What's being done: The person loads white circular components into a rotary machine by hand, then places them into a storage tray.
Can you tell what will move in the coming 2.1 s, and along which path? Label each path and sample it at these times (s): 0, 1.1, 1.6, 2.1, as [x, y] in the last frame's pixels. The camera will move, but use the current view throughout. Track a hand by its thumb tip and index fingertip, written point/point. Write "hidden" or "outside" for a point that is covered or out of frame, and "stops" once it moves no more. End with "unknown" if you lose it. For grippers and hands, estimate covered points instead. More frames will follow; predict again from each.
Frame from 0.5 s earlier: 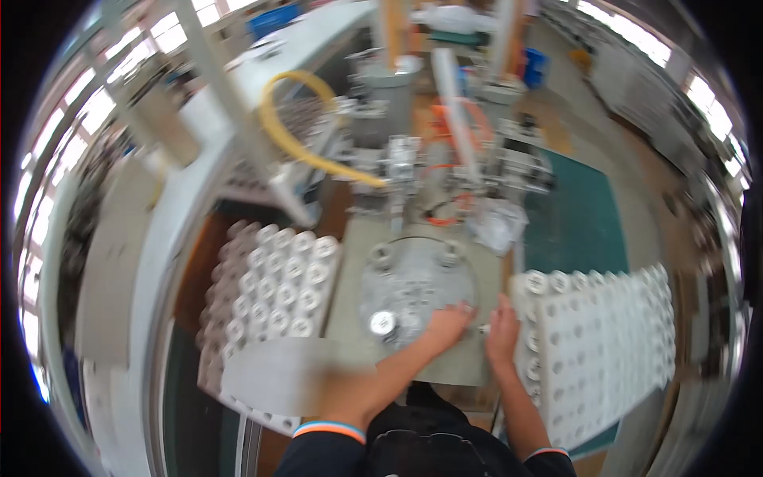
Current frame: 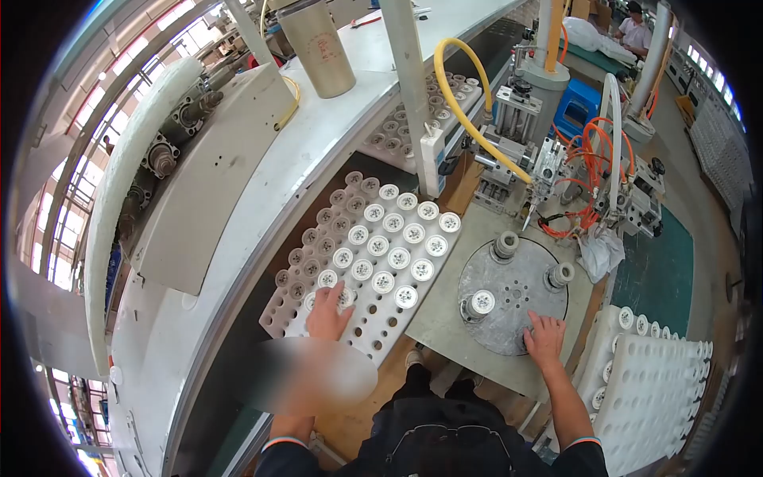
white circular component: hidden hidden [700, 351] [672, 329]
left hand: [356, 313]/[346, 286] [394, 336]/[375, 313] [391, 359]/[379, 340] [394, 356]/[381, 327]
right hand: [529, 331]/[532, 312] [673, 379]/[678, 371] [695, 353]/[706, 350] [669, 336]/[684, 324]

